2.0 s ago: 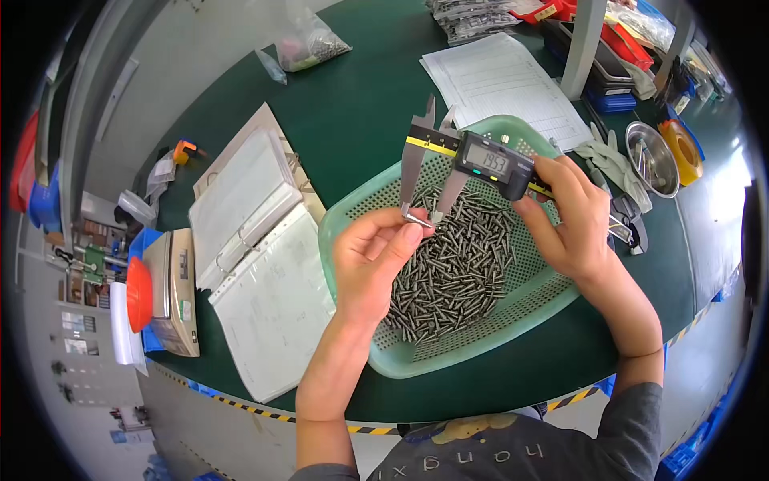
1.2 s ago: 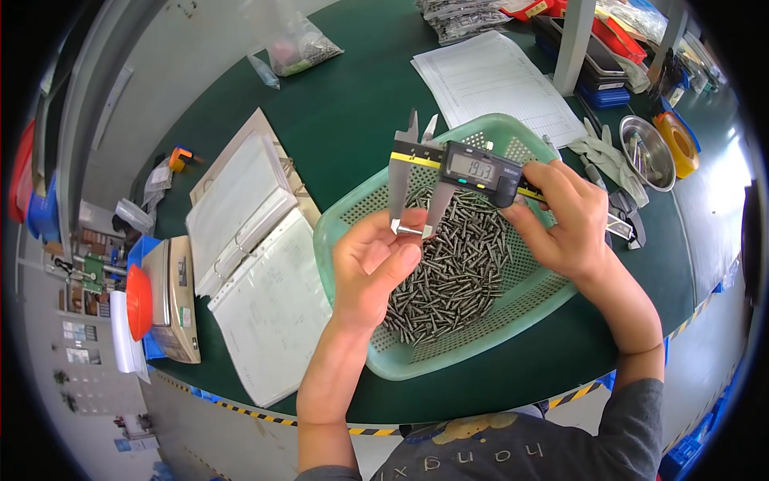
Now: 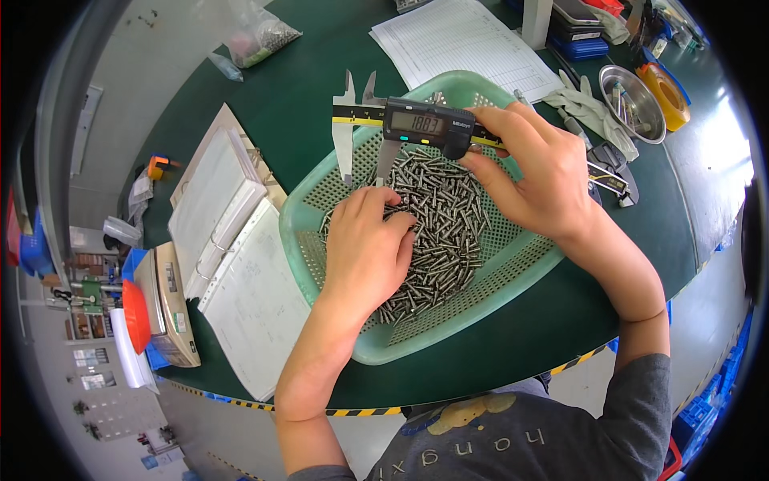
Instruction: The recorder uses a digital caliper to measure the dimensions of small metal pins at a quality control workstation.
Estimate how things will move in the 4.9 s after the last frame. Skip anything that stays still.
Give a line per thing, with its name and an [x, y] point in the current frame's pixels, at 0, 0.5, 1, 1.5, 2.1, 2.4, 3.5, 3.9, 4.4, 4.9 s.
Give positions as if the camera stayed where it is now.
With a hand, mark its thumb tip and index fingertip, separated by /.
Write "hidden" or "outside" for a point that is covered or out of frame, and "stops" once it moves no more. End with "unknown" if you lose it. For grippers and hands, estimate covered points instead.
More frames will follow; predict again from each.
digital caliper: [415, 123] [416, 119] [427, 120] [425, 124] [419, 135] [412, 131] [424, 123] [425, 126] [416, 142] [419, 110]
small metal pin: hidden hidden hidden hidden hidden hidden [361, 195] [365, 198] [363, 213] hidden
left hand: [404, 236]/[412, 224] [404, 216]/[396, 209] [356, 203]/[353, 183] [355, 208]/[349, 192] [353, 216]/[346, 194] [357, 200]/[346, 191] [354, 203]/[355, 191] [358, 208]/[361, 194] [361, 216]/[354, 202] [386, 221]/[388, 209]
right hand: [472, 157]/[480, 118] [473, 153]/[482, 114] [476, 157]/[485, 119] [473, 161]/[482, 124] [470, 170]/[487, 135] [467, 164]/[478, 128] [475, 160]/[482, 118] [473, 163]/[484, 126] [466, 176]/[487, 140] [475, 148]/[484, 109]

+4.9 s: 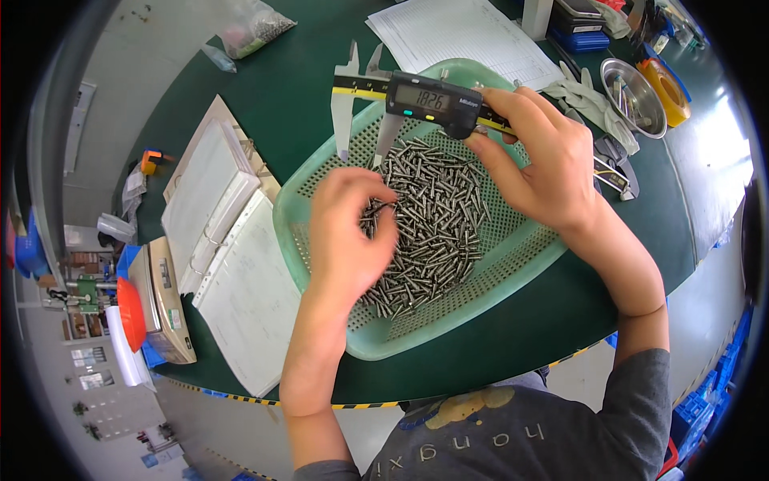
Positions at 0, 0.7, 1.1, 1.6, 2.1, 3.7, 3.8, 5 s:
digital caliper: [419, 99] [419, 111] [423, 121] [422, 123] [404, 137] [488, 92] [483, 91] [455, 119]
small metal pin: hidden [371, 186] [367, 188] [367, 194] hidden [413, 175] [406, 177] [382, 200]
left hand: [384, 213]/[386, 201] [368, 193]/[354, 179] [362, 197]/[352, 176] [357, 204]/[352, 183] [351, 201]/[337, 189] [410, 199]/[410, 189] [402, 196]/[402, 185] [374, 209]/[370, 192]
right hand: [477, 138]/[487, 98] [476, 149]/[484, 107] [474, 156]/[481, 117] [476, 158]/[490, 122] [463, 169]/[462, 123] [514, 127]/[517, 97] [512, 128]/[516, 97] [493, 158]/[499, 116]

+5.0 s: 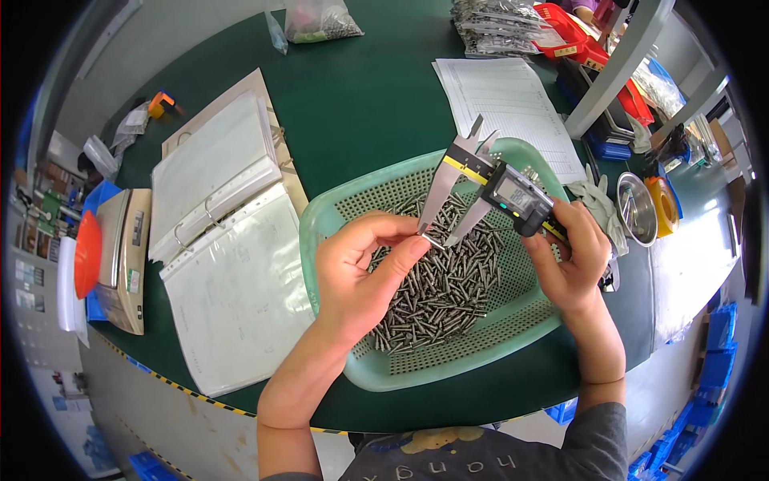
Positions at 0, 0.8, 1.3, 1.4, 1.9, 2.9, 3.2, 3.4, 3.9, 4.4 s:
digital caliper: [508, 191] [498, 193] [503, 194] [508, 192] [504, 193] [482, 182] [488, 177] [486, 180] [503, 178] [499, 185]
small metal pin: [433, 242] [427, 241] [429, 241] [431, 240] [430, 243] [405, 232] hidden hidden hidden hidden
left hand: [424, 248]/[422, 230] [420, 251]/[416, 229] [423, 250]/[421, 231] [424, 249]/[422, 229] [421, 249]/[422, 229] [396, 237]/[390, 218] [424, 275]/[437, 262] [436, 288]/[448, 281] [417, 241]/[412, 215] [411, 244]/[406, 219]

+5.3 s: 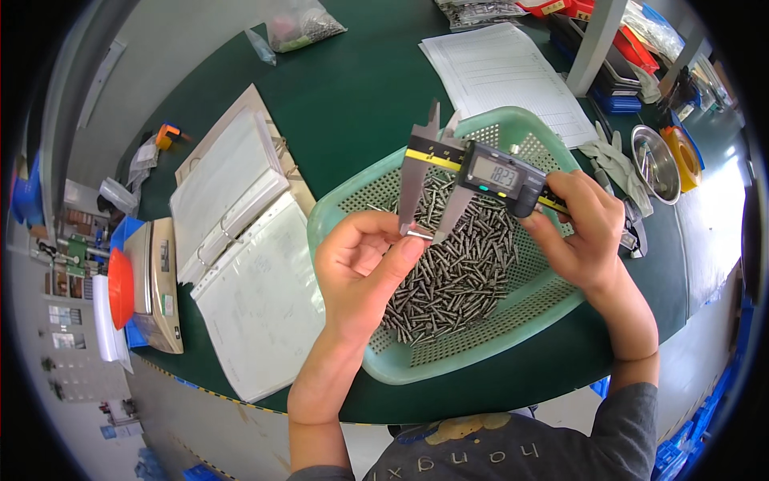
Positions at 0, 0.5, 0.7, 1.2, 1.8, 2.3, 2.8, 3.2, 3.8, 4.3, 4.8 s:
digital caliper: [490, 173] [481, 152] [485, 143] [478, 162] [487, 168] [484, 166] [479, 177] [487, 145] [475, 161] [478, 164] [482, 168]
small metal pin: [419, 234] [385, 221] hidden hidden hidden hidden hidden hidden hidden hidden hidden
left hand: [416, 247]/[405, 223] [386, 227]/[374, 208] [421, 258]/[424, 243] [443, 289]/[451, 278] [414, 241]/[402, 218] [415, 242]/[406, 218] [412, 248]/[399, 218] [397, 234]/[394, 215] [437, 271]/[441, 261] [397, 234]/[395, 209] [403, 239]/[395, 216]
right hand: [526, 213]/[546, 185] [524, 199]/[539, 163] [527, 190]/[544, 157] [522, 202]/[537, 167] [523, 208]/[540, 172] [521, 208]/[535, 176] [518, 216]/[538, 190] [524, 193]/[539, 161] [520, 200]/[535, 169] unknown

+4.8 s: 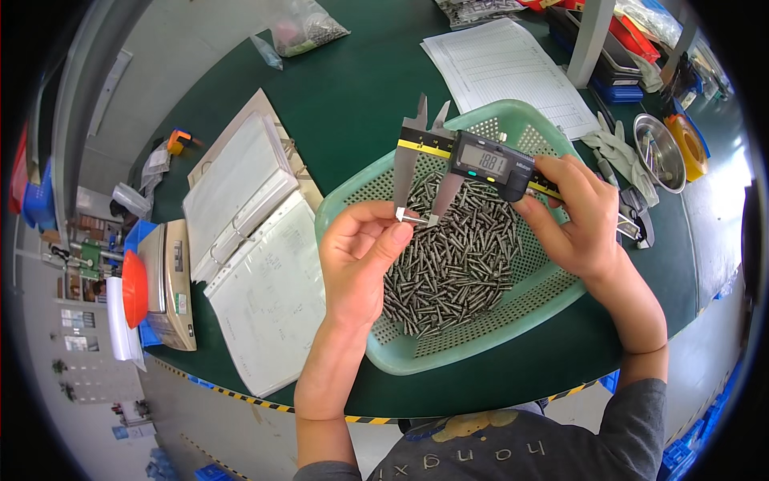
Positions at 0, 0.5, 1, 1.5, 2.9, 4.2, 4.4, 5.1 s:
left hand: [405, 231]/[397, 209] [406, 232]/[399, 212] [406, 237]/[396, 218] [439, 266]/[445, 255] [398, 238]/[394, 217] [417, 226]/[421, 217] [394, 219]/[409, 202] [394, 226]/[417, 217]
right hand: [520, 199]/[535, 163] [519, 201]/[536, 168] [516, 210]/[535, 180] [523, 188]/[536, 155] [518, 203]/[537, 176] [520, 194]/[533, 159] [522, 195]/[536, 161] [519, 201]/[536, 173]

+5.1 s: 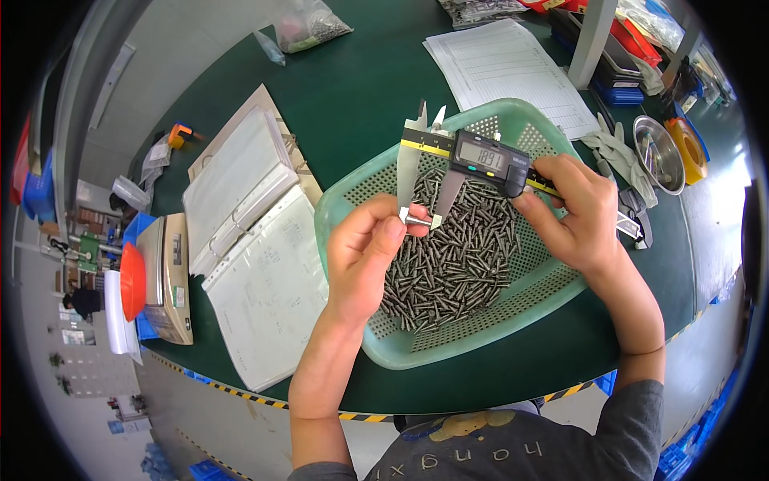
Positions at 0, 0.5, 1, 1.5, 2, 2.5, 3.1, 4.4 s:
digital caliper: [478, 156] [466, 165] [473, 153] [480, 153] [476, 153] [470, 162] [497, 154] [564, 120]
left hand: [395, 220]/[418, 212] [406, 222]/[401, 210] [442, 247]/[447, 237] [412, 221]/[403, 198] [405, 222]/[397, 196] [414, 227]/[407, 208] [429, 223]/[421, 206] [470, 204]/[461, 199]
right hand: [520, 198]/[536, 170] [513, 202]/[529, 169] [524, 189]/[535, 157] [520, 192]/[533, 159] [517, 196]/[533, 169] [514, 201]/[535, 176] [527, 194]/[541, 171] [588, 158]/[590, 132]

